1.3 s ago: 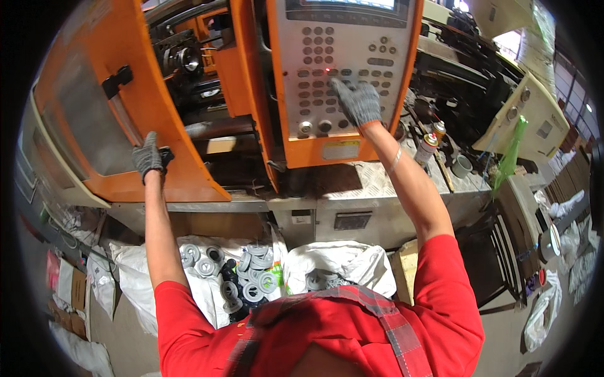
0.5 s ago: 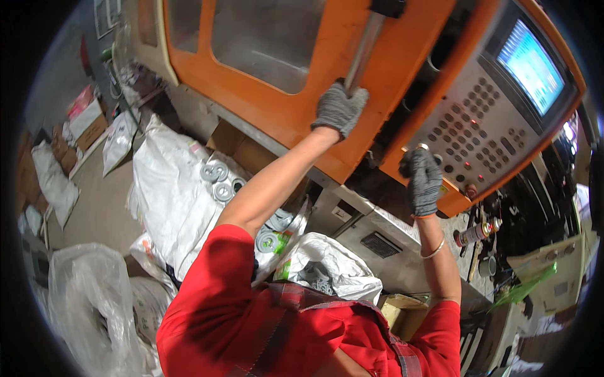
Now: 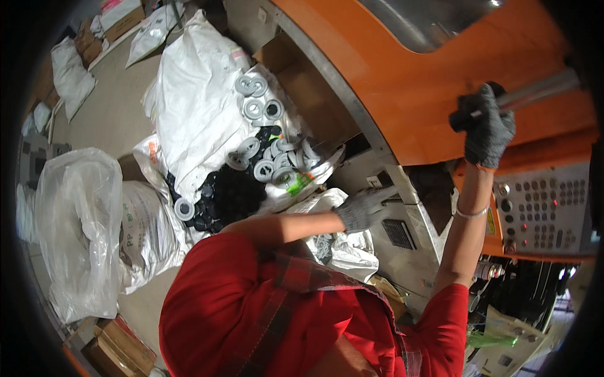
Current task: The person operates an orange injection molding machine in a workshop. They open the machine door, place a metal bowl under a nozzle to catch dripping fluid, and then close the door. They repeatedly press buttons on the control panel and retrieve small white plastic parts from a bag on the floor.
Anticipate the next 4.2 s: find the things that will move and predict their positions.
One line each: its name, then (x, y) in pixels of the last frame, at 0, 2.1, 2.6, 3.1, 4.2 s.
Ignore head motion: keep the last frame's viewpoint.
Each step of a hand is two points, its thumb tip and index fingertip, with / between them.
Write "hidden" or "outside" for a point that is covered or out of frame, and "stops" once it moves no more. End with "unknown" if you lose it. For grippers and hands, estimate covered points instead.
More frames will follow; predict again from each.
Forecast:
orange sliding machine door: (453, 52) (436, 106) stops
gray molded plastic ring: hidden (311, 146) (310, 153) (303, 151) (374, 281)
left hand: (386, 211)/(394, 183) (289, 167)/(289, 156) (309, 161)/(312, 154) (306, 168)/(303, 161) (360, 252)/(368, 266)

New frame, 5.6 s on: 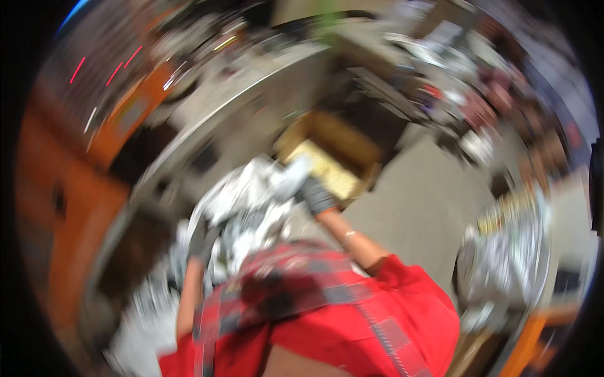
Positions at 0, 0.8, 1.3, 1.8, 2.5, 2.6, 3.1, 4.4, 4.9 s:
orange sliding machine door: (52, 226) (52, 226) (52, 226) hidden hidden hidden hidden (40, 181) (31, 226)
gray molded plastic ring: (293, 177) (260, 217) (254, 210) (263, 221) (262, 197) (263, 199) (256, 209) (257, 210) (268, 150)
left hand: (218, 226)/(206, 213) (138, 262)/(124, 264) (50, 160)/(51, 161) (60, 172)/(57, 172) (56, 160)/(57, 163) (56, 161)/(57, 164) (53, 160)/(56, 167) (49, 166)/(52, 170) (44, 179)/(45, 185)
right hand: (295, 186)/(297, 185) (264, 212)/(264, 210) (241, 209)/(240, 211) (249, 219)/(248, 221) (274, 210)/(270, 203) (270, 212)/(267, 206) (261, 205)/(258, 208) (256, 205)/(255, 210) (270, 157)/(271, 161)

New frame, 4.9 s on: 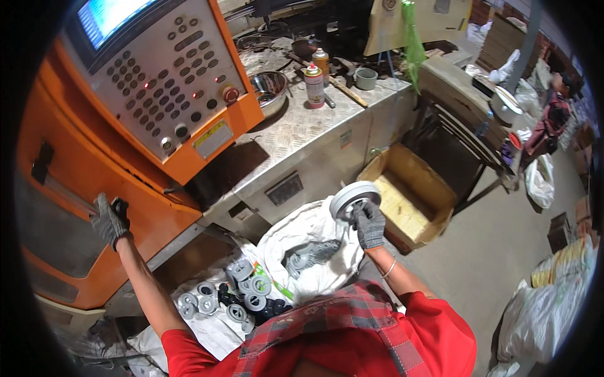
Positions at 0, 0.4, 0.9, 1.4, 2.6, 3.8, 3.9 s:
orange sliding machine door: (80, 231) (43, 252) hidden (56, 229) (79, 213) (91, 257) (91, 257)
gray molded plastic ring: (355, 201) (315, 134) (311, 142) (315, 131) (273, 232) (145, 296) (151, 299)
gray plastic sprue stem: hidden hidden (302, 149) (306, 137) (259, 228) (247, 224) (241, 221)
left hand: (101, 191)/(102, 197) (90, 236)/(89, 246) (81, 247)/(80, 258) (100, 222)/(107, 232) (127, 180)/(125, 183) (140, 295)/(152, 282) (131, 296)/(145, 285)
right hand: (355, 207)/(355, 210) (319, 143)/(313, 130) (316, 142)/(314, 138) (320, 127)/(309, 123) (272, 254)/(262, 237) (250, 256)/(246, 245) (255, 241)/(256, 232)

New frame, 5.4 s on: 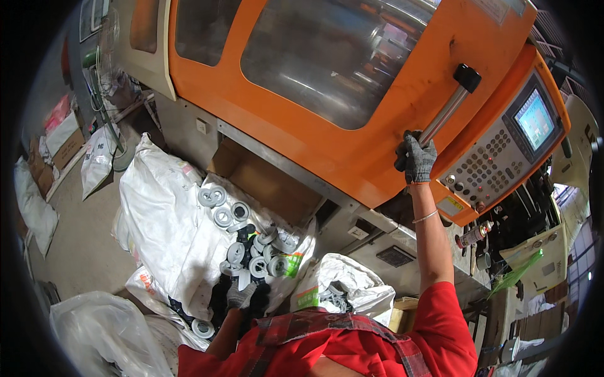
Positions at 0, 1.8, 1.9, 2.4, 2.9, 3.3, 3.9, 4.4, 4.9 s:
orange sliding machine door: (340, 71) (349, 77) (350, 77) (330, 39) (283, 30) (273, 19) (280, 12) (310, 33) (356, 54)
left hand: (252, 285)/(246, 279) (255, 285)/(251, 282) (253, 287)/(247, 283) (274, 185)/(259, 159) (317, 82)/(301, 73) (301, 72)/(294, 68) (310, 74)/(291, 63) (342, 93)/(324, 80) (382, 123)/(371, 110)
right hand: (407, 133)/(412, 134) (409, 136)/(413, 136) (405, 133)/(410, 135) (344, 114)/(358, 105) (422, 168)/(434, 155) (448, 166)/(459, 162) (458, 179)/(468, 175) (452, 192)/(459, 186) (375, 292)/(376, 291)

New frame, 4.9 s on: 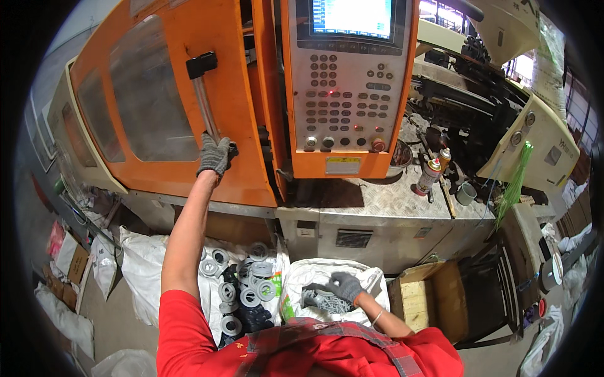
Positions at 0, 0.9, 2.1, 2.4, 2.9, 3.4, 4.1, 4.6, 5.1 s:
orange sliding machine door: (170, 108) (177, 110) (176, 96) (175, 93) (176, 97) (179, 101) (177, 98) stops
left hand: (226, 137)/(216, 133) (239, 123)/(235, 132) (234, 123)/(229, 127) stops
right hand: (327, 283)/(333, 282) (351, 215)/(355, 206) (346, 79)/(361, 70) (365, 78)/(380, 70) (377, 80)/(388, 66) (327, 83)/(336, 71) (308, 80)/(317, 69) (331, 79)/(342, 67) (328, 79)/(338, 69)

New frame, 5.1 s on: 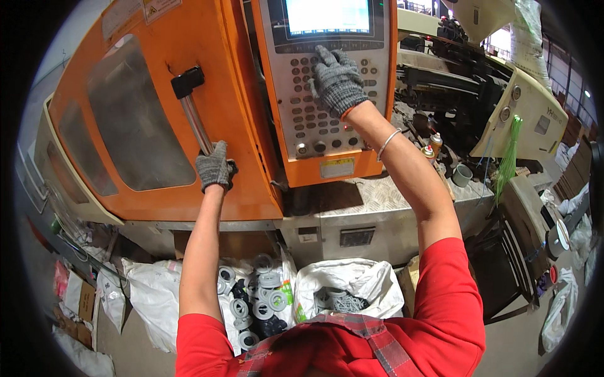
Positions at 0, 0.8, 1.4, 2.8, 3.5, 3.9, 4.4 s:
orange sliding machine door: (156, 123) (162, 125) (177, 137) (177, 137) (214, 149) (208, 127) (205, 128)
left hand: (221, 139)/(219, 146) (225, 141)/(220, 146) (247, 302)/(228, 299) (205, 172)/(192, 154) (225, 148)/(219, 153) (228, 146)/(226, 144) (229, 145)/(229, 145)
right hand: (311, 82)/(320, 70) (291, 100)/(298, 86) (146, 133)/(138, 129) (342, 297)/(338, 303) (492, 259)/(495, 249) (332, 294)/(341, 292) (336, 302)/(344, 301)

